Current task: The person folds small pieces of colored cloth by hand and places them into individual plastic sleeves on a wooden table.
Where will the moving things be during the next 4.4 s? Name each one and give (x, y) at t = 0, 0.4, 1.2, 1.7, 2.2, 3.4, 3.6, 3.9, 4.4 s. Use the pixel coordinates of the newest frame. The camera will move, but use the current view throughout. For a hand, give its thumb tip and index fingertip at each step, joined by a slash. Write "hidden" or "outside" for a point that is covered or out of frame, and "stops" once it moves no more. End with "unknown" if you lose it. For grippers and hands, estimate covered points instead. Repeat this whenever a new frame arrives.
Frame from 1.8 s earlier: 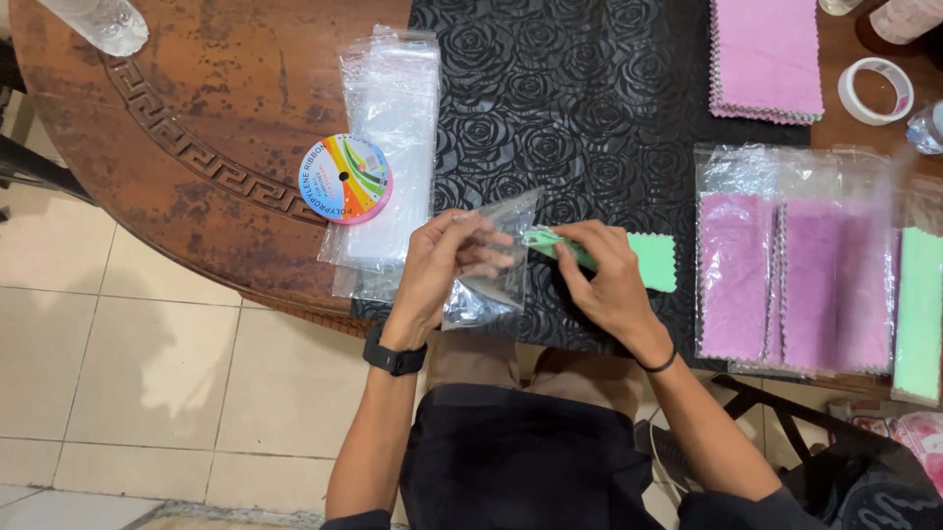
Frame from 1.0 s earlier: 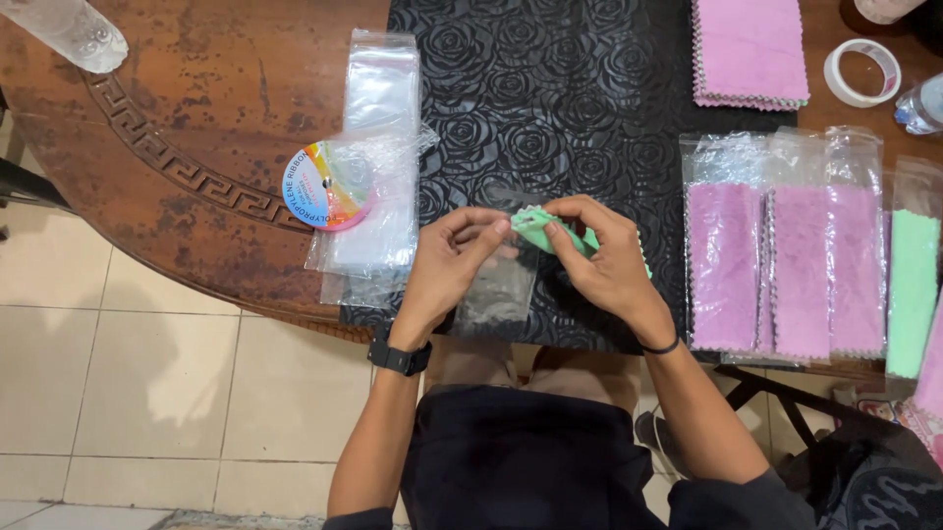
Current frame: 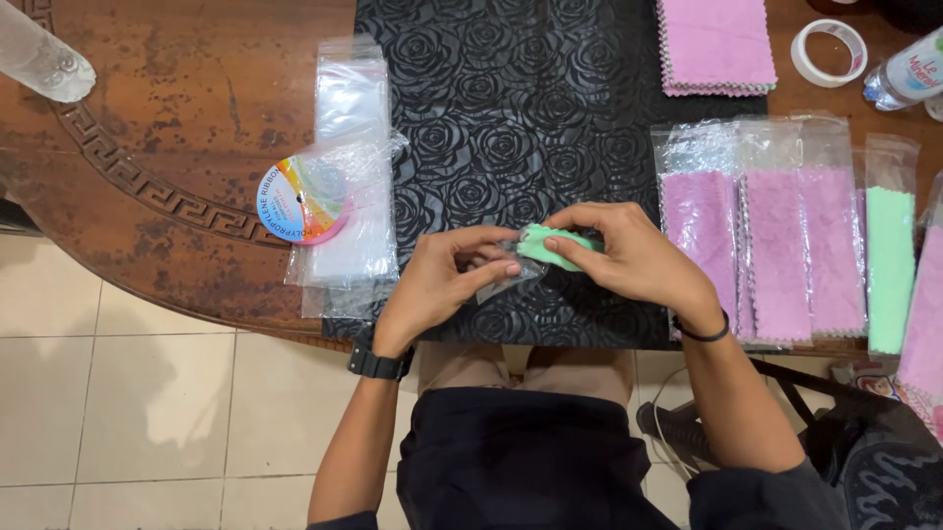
green cloth: (578, 247) (578, 259) (577, 268) (574, 260) (573, 261) (532, 221) (549, 223) (574, 195) (578, 191)
clear plastic sleeve: (497, 277) (494, 285) (493, 294) (482, 299) (478, 303) (477, 283) (492, 279) (485, 291) (489, 287)
left hand: (520, 269)/(521, 232) (525, 276)/(528, 242) (522, 269)/(528, 239) (518, 282)/(522, 252) (511, 277)/(513, 263) (513, 253)/(513, 232) (527, 259)/(526, 233) (534, 260)/(525, 224) (520, 246)/(523, 228)
right hand: (552, 242)/(537, 236) (552, 256)/(540, 253) (544, 260)/(530, 260) (531, 270)/(544, 251) (544, 266)/(541, 242) (575, 211)/(581, 207) (573, 187)/(582, 181) (589, 195)/(623, 141) (604, 185)/(642, 121)

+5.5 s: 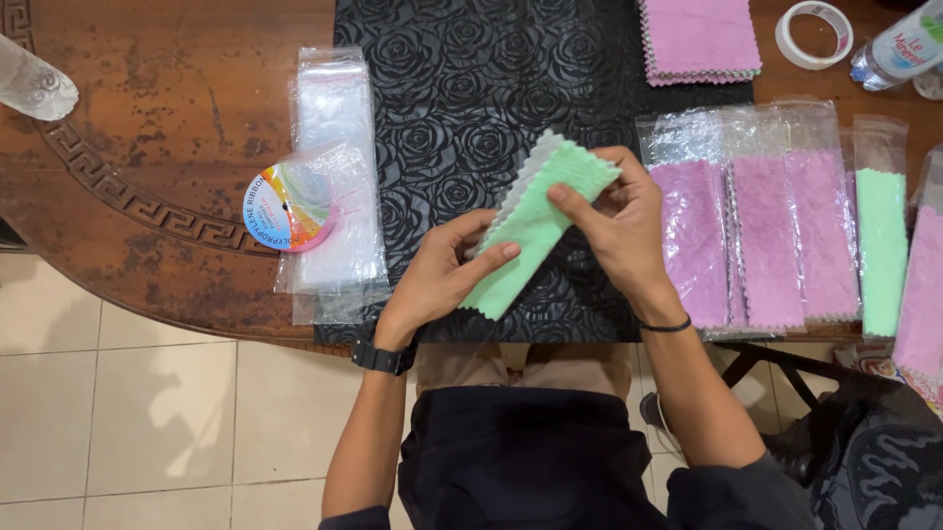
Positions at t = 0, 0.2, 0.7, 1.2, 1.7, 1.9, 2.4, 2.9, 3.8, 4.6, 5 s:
green cloth: (532, 224) (518, 238) (506, 252) (500, 262) (492, 274) (489, 278) (496, 279) (627, 128) (719, 192) (825, 227) (839, 230)
clear plastic sleeve: (483, 284) (485, 282) (484, 282) (487, 279) (488, 277) (489, 277) (498, 269) (632, 118) (716, 179) (821, 214) (835, 216)
left hand: (513, 244)/(519, 225) (519, 240)/(525, 219) (519, 243)/(526, 218) (520, 250)/(527, 212) (518, 250)/(523, 211) (519, 247)/(524, 207) (517, 228)/(520, 171) (469, 186)/(476, 136) (725, 152)/(716, 129) (837, 244)/(850, 199) (851, 248)/(859, 196)
right hand: (549, 192)/(575, 165) (542, 202)/(560, 184) (544, 201)/(551, 184) (543, 210)/(547, 199) (537, 224)/(535, 221) (538, 216)/(533, 214) (555, 211)/(525, 203) (752, 88)/(686, 82) (731, 289)/(753, 250) (851, 283)/(876, 261) (930, 331)/outside

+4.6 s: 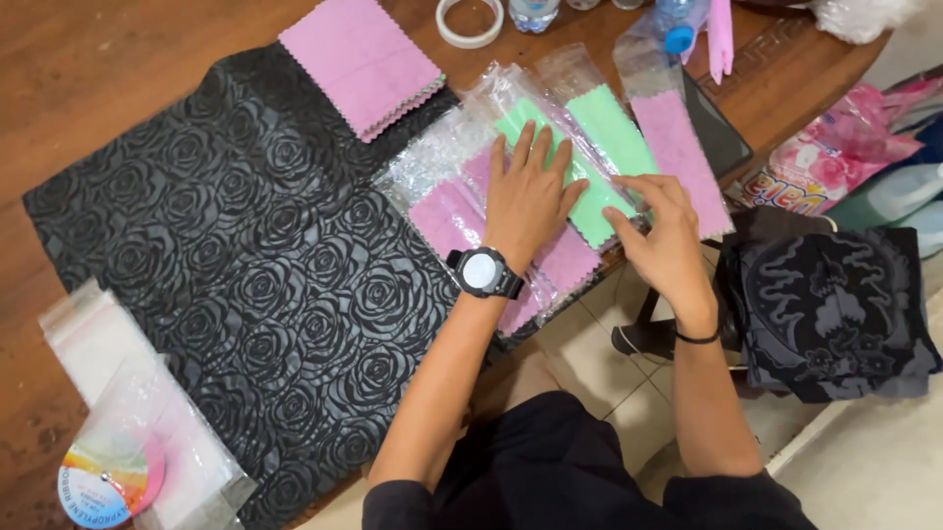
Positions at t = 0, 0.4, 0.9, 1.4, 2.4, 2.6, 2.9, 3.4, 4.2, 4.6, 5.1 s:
pink cloth in plastic sleeve: (673, 143) (671, 145) (686, 120) (533, 163) (479, 209) (471, 213) (459, 220) (448, 236) stops
pink cloth with grey back: (359, 62) (359, 62) (359, 62) (359, 62) (359, 62) (359, 62) (359, 62) (346, 64) (331, 46) (286, 38) (303, 310)
left hand: (584, 181)/(569, 139) (585, 185)/(566, 139) (399, 251)/(375, 224) (329, 299)/(314, 283) (359, 309)/(332, 283) (358, 310)/(331, 283) (358, 310)/(332, 284) (359, 321)/(327, 291) (355, 338)/(320, 305) (306, 333)/(292, 309) (222, 333)/(272, 308)
right hand: (612, 207)/(616, 178) (703, 195)/(721, 179) (679, 175)/(687, 146) (552, 223)/(546, 204) (497, 255)/(492, 238) (486, 271)/(480, 253) (471, 270)/(466, 236) (364, 127)/(361, 118) (369, 42)/(356, 44) outside/(306, 8) (273, 218)/(262, 206)

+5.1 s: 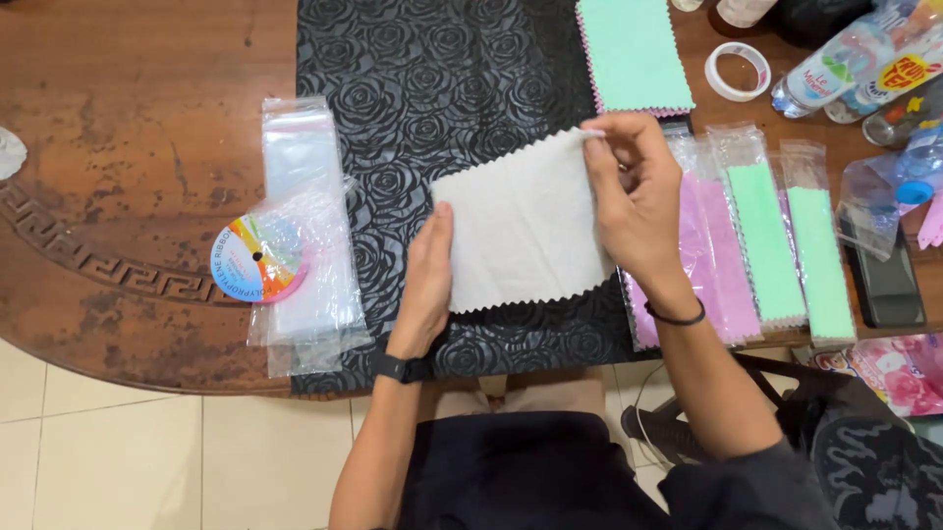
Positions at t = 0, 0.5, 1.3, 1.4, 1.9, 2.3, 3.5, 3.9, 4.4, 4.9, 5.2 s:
pink cloth with grey back: (523, 224) (510, 268) (504, 265) (506, 267) (505, 268) (505, 268) (505, 268) (505, 268) (506, 265) (508, 251) (509, 245)
left hand: (446, 202)/(473, 208) (442, 242)/(435, 240) (528, 275)/(489, 223) (533, 282)/(482, 223) (466, 315)/(454, 287) (453, 329)/(451, 319) (451, 327)/(448, 314) (451, 328)/(446, 323) (460, 334)/(451, 314) (443, 265)/(443, 266) (439, 231)/(434, 230)
right hand: (598, 135)/(593, 121) (575, 221)/(578, 200) (495, 274)/(499, 225) (507, 266)/(524, 217) (561, 281)/(555, 255) (576, 317)/(569, 307) (616, 511)/(672, 519) (590, 327)/(577, 310) (585, 297)/(580, 292) (588, 247)/(580, 240) (581, 226)/(576, 221)

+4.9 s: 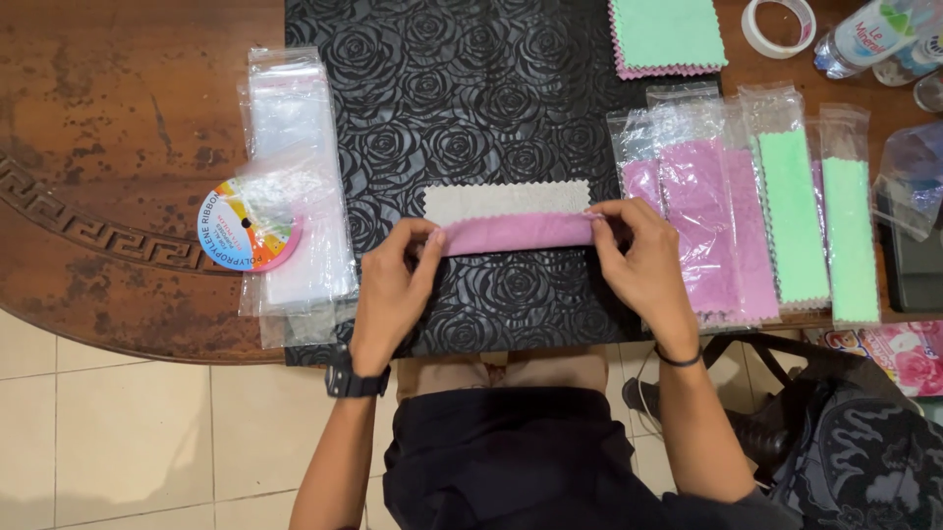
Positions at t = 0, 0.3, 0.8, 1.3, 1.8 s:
left hand: (440, 236)/(440, 237) (436, 199)/(432, 197) (436, 185)/(429, 194) (438, 184)/(420, 174) (548, 267)/(498, 189)
right hand: (597, 220)/(588, 212) (591, 197)/(586, 191) (587, 184)/(584, 183) (585, 189)/(592, 164) (494, 251)/(503, 191)

